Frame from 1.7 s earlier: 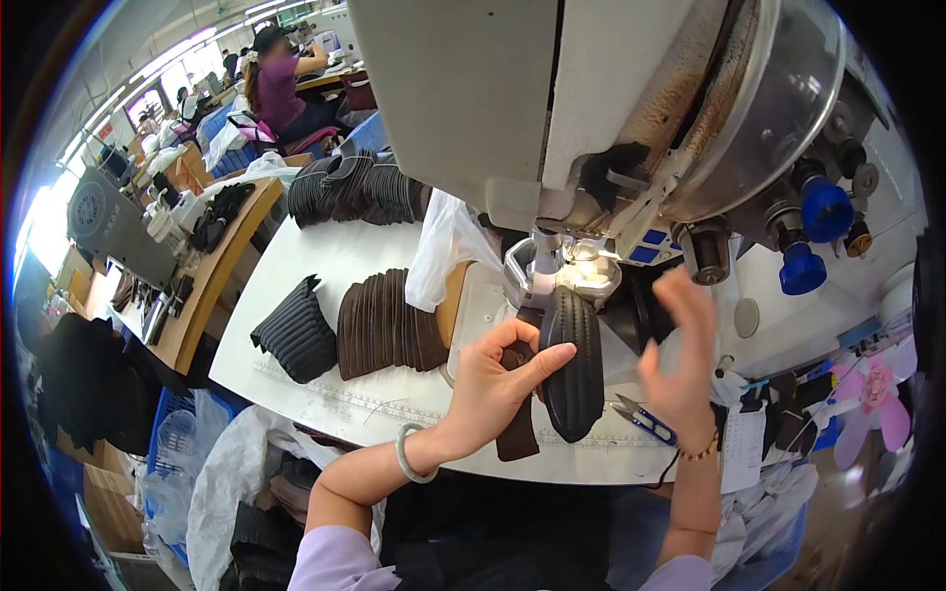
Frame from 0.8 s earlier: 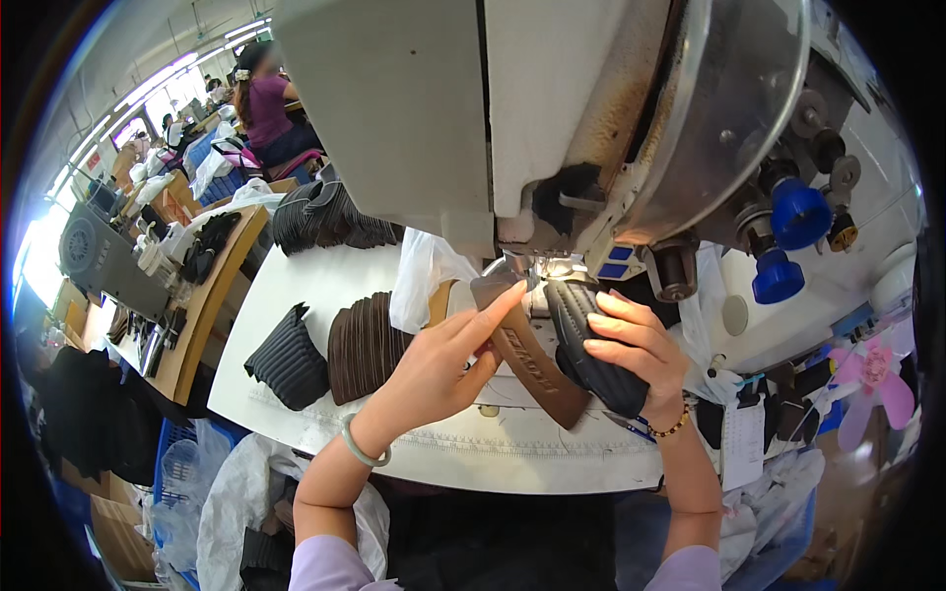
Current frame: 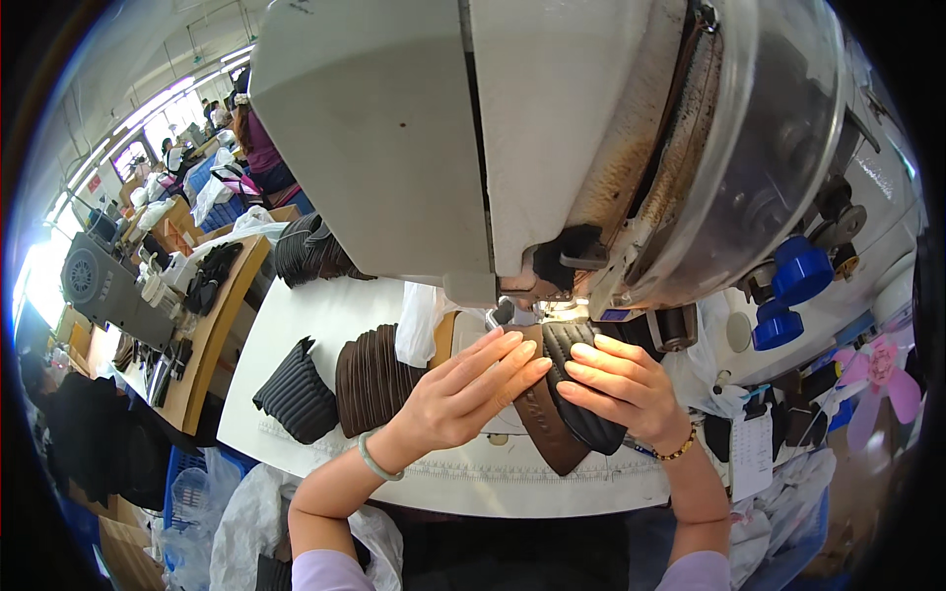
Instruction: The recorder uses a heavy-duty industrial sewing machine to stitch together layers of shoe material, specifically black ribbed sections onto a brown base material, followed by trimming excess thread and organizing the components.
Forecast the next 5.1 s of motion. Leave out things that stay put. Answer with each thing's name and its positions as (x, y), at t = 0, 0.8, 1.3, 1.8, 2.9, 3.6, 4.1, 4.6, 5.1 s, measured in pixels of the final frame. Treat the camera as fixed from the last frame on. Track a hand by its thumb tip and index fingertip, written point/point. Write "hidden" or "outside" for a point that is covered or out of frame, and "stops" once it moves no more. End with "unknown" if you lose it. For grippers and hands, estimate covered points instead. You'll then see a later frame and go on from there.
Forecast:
black ribbed shoe panel: (582, 384) (590, 384) (591, 380) (594, 382) (578, 371) (580, 359) (570, 347) (570, 345) (583, 369)
brown curved leather strip: (538, 403) (554, 399) (559, 398) (558, 398) (522, 369) (561, 400) (561, 393) (556, 390) (532, 389)
left hand: (509, 386)/(539, 355) (508, 382)/(541, 343) (507, 378)/(542, 340) (509, 377)/(544, 337) (499, 354)/(511, 334) (511, 397)/(545, 363) (519, 380)/(550, 353) (517, 384)/(545, 348) (515, 370)/(545, 341)
right hand: (582, 399)/(562, 384) (589, 392)/(571, 367) (586, 387)/(576, 369) (584, 386)/(580, 371) (573, 394)/(569, 386) (578, 398)/(572, 385) (568, 383)/(570, 359) (564, 390)/(569, 372) (739, 317)/(682, 275)

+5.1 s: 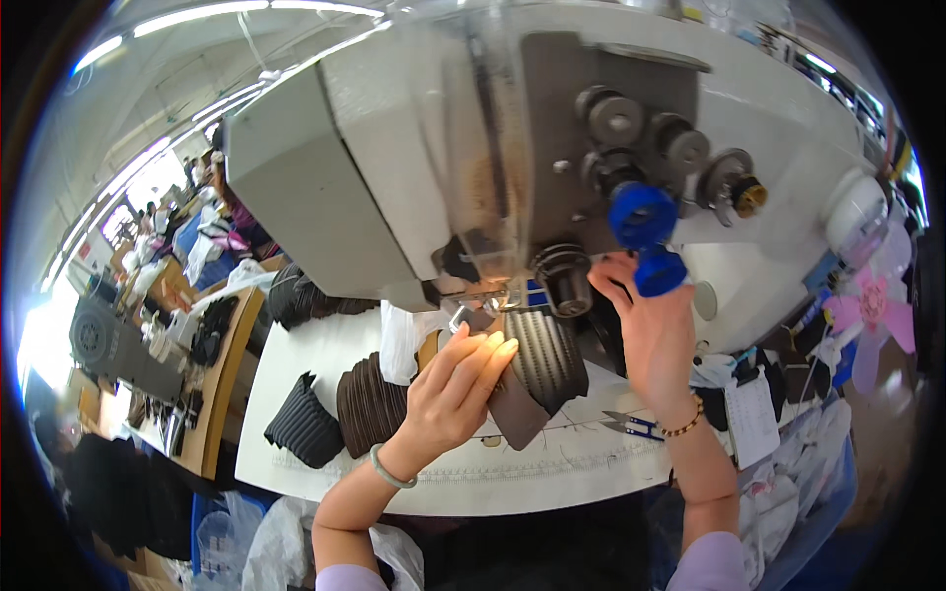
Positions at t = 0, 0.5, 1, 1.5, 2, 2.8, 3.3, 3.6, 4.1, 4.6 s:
black ribbed shoe panel: (547, 359) (535, 399) (509, 397) (505, 396) (519, 396) (511, 403) (518, 401) (481, 402) (461, 386) (464, 388)
brown curved leather strip: (503, 384) (492, 411) (465, 398) (461, 404) (479, 400) (464, 403) (476, 408) (435, 394) (420, 368) (425, 367)
blue-handled thread snips: (634, 426) (634, 426) (634, 427) (640, 407) (561, 370) (551, 347) (571, 348) (586, 360) (627, 326) (540, 374)
metal bobbin cover cap: hidden (524, 316) (524, 316) (524, 316) (524, 316) (524, 316) (524, 316) (524, 316) (571, 321) (573, 325)
left hand: (486, 370)/(505, 338) (481, 402)/(500, 380) (461, 409)/(480, 382) (474, 382)/(459, 374) (497, 384)/(457, 384) (485, 365)/(492, 362) (488, 373)/(505, 375) (463, 363)/(468, 362) (451, 348)/(454, 349) (455, 348)/(460, 345)
right hand: (683, 281)/(621, 255) (702, 218)/(663, 180) (629, 453)/(637, 431) (635, 421)/(640, 403) (564, 376)/(558, 367) (539, 358)/(553, 336) (558, 353)/(574, 343) (550, 354)/(591, 349) (588, 326)/(581, 292) (535, 374)/(520, 390)

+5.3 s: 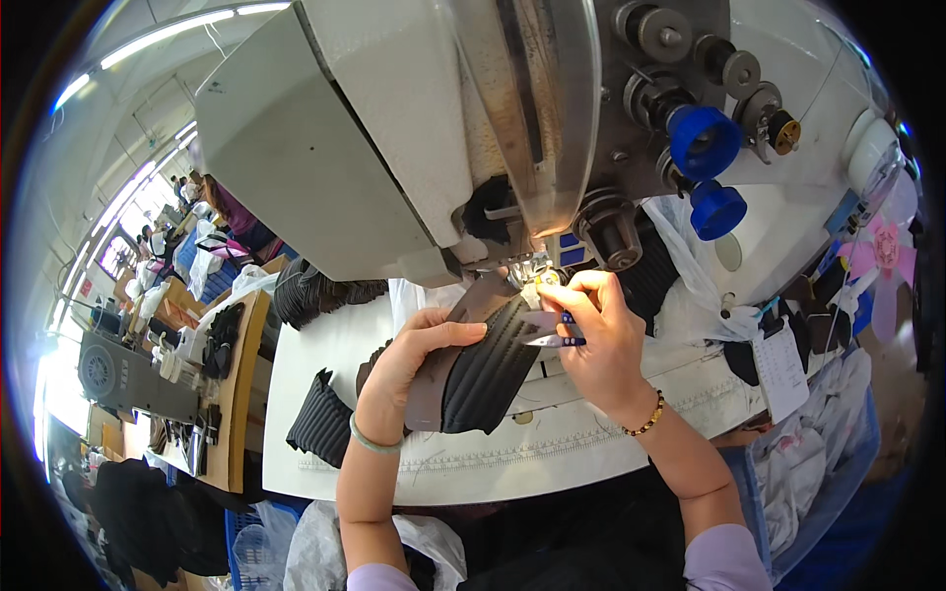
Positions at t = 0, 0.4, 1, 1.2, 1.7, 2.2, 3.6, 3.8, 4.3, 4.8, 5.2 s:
black ribbed shoe panel: (489, 366) (496, 363) (497, 367) (491, 365) (533, 366) (587, 333) (590, 325) stops
brown curved leather strip: (445, 350) (451, 346) (451, 350) (445, 350) (484, 366) (549, 362) (565, 359) (563, 359) (561, 364) (558, 356) (562, 357)
blue-handled thread snips: (556, 329) hidden hidden hidden hidden (630, 372) (645, 364) (643, 368) (638, 388) (624, 382) (653, 368)
left hand: (476, 321)/(482, 324) (478, 317)/(483, 320) (483, 322)/(485, 324) (478, 319)/(481, 325) (503, 328)/(520, 336) (509, 342)/(514, 350) (519, 342)/(538, 309) (515, 337)/(537, 309) (514, 343)/(536, 315) (515, 338)/(537, 310) (529, 342)/(545, 313)
right hand: (558, 314)/(551, 282) (601, 238)/(592, 244) (576, 215)/(590, 240) (578, 238)/(590, 263) (635, 284)/(644, 300) (604, 350)/(582, 318) (597, 346)/(582, 312) (595, 346)/(581, 311) (596, 360)/(578, 324) (595, 343)/(574, 318) (625, 355)/(600, 334)

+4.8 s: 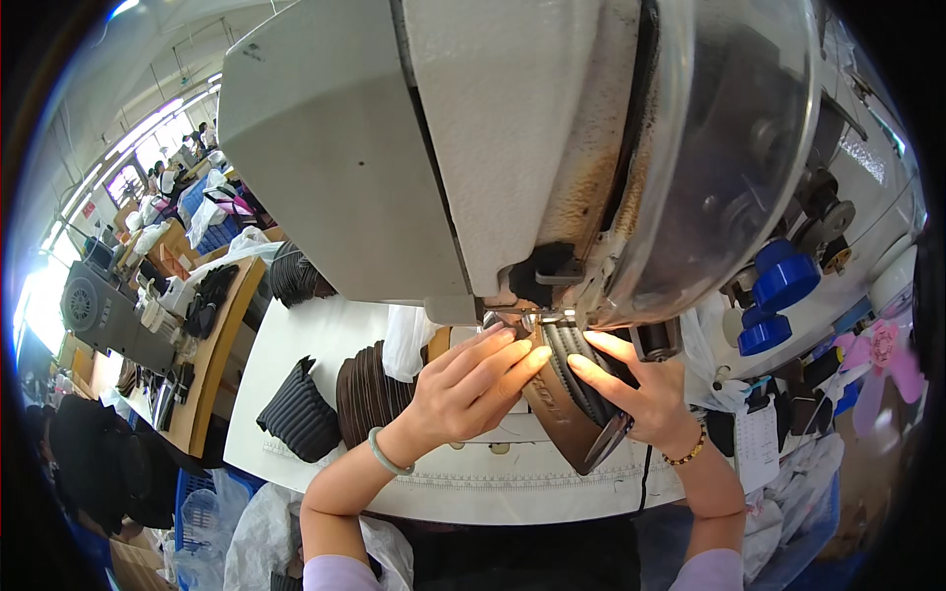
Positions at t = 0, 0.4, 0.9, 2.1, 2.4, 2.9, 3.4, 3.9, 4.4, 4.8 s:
black ribbed shoe panel: (584, 374) (585, 372) (594, 373) (589, 371) (587, 379) (583, 365) (582, 366) (571, 373) (572, 365) (571, 359)
brown curved leather strip: (550, 400) (554, 402) (553, 405) (551, 404) (523, 363) (554, 408) (553, 396) (512, 361) (545, 396) (546, 396)
blue-handled thread snips: (609, 437) (640, 430) hidden hidden (627, 433) (623, 416) (619, 410) (613, 411) (610, 411) (603, 412)
left hand: (511, 374)/(540, 353) (524, 380)/(546, 357) (527, 377)/(547, 356) (519, 377)/(535, 350) (499, 362)/(506, 340) (512, 393)/(538, 366) (511, 381)/(535, 354) (496, 376)/(517, 346) (514, 387)/(540, 371) (522, 394)/(540, 370)
right hand: (588, 393)/(574, 367) (614, 411)/(596, 389) (919, 284)/(917, 270) (908, 317)/(911, 311) (604, 411)/(594, 365) (594, 401)/(578, 375) (588, 400)/(579, 367) (580, 399)/(573, 370) (576, 409)/(573, 369) (575, 400)/(571, 367)

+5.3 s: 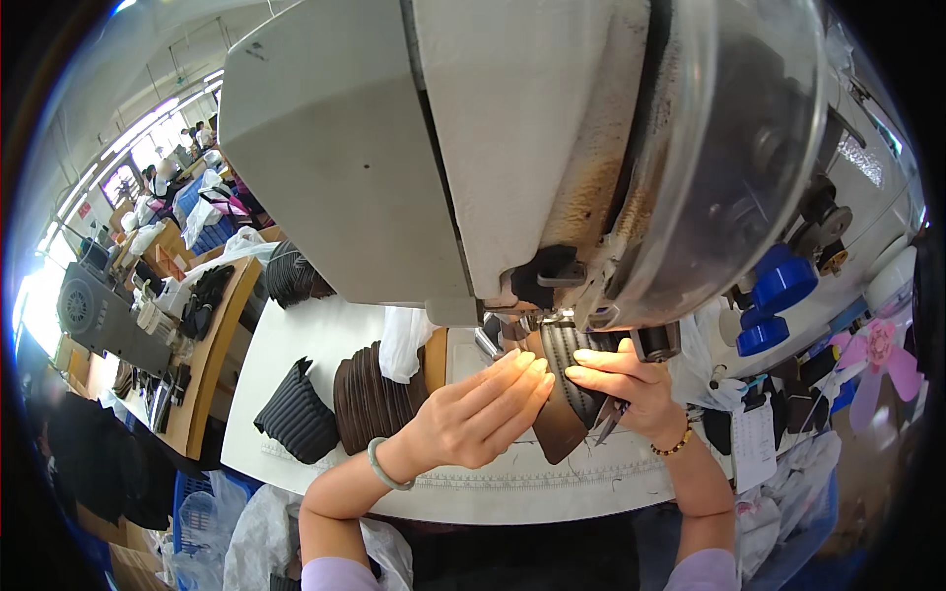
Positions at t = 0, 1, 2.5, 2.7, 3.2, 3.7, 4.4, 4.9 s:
black ribbed shoe panel: (575, 361) (569, 354) (559, 343) (560, 342) (565, 339) (564, 342) (566, 332) (576, 321)
brown curved leather strip: (547, 402) (538, 383) (527, 344) (527, 343) (530, 341) (525, 333) (519, 329) hidden
blue-handled thread snips: (608, 417) (609, 409) (624, 386) (623, 391) (620, 393) (612, 397) (607, 393) (610, 381)
left hand: (524, 395)/(542, 372) (499, 403)/(538, 370) (533, 386)/(540, 375) (531, 385)/(539, 376) (531, 392)/(546, 379) (519, 383)/(538, 367) (520, 365)/(529, 343) (520, 365)/(528, 348)
right hand: (576, 407)/(569, 374) (577, 391)/(567, 365) (588, 367)/(570, 346) (590, 366)/(570, 349) (591, 366)/(570, 349) (595, 372)/(575, 359) (599, 367)/(578, 340) (576, 369)/(580, 333)

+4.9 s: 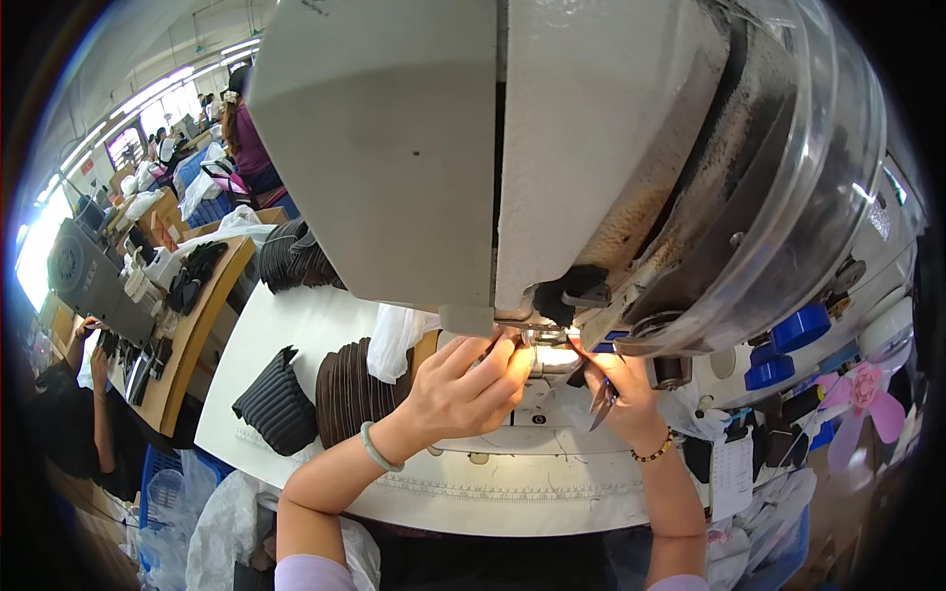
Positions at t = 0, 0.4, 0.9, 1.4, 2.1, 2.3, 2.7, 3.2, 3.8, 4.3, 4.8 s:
black ribbed shoe panel: (571, 337) (577, 351) (581, 355) (615, 370) (520, 471) (520, 491) (276, 406) (272, 393) stops
brown curved leather strip: hidden hidden hidden hidden (499, 425) (502, 445) (244, 366) hidden hidden hidden hidden
blue-handled thread snips: (603, 400) (609, 394) (616, 404) (617, 439) (617, 472) (640, 468) (627, 477) (642, 469) (642, 469) hidden hidden
black ribbed shoe panel: hidden hidden hidden hidden hidden hidden hidden (632, 355) (668, 373) (623, 459) (569, 431)
brown curved leather strip: hidden hidden hidden hidden hidden hidden hidden hidden (349, 386) (351, 382) (516, 413)
left hand: (512, 376)/(523, 360) (512, 372)/(517, 355) (513, 368)/(512, 356) (492, 378)/(489, 355) (488, 468)/(492, 444) (478, 474)/(483, 456) (236, 377)/(238, 381) (224, 375)/(205, 375) (410, 383)/(381, 362) (382, 383)/(373, 374) (494, 447)/(490, 421)
right hand: (567, 385)/(575, 350) (574, 374)/(581, 350) (597, 372)/(591, 359) (628, 372)/(642, 356) (595, 474)/(617, 459) (640, 471)/(657, 452) (619, 460)/(620, 451) (646, 373)/(650, 359) (657, 401)/(688, 380) (625, 460)/(642, 417) (554, 418)/(552, 370)

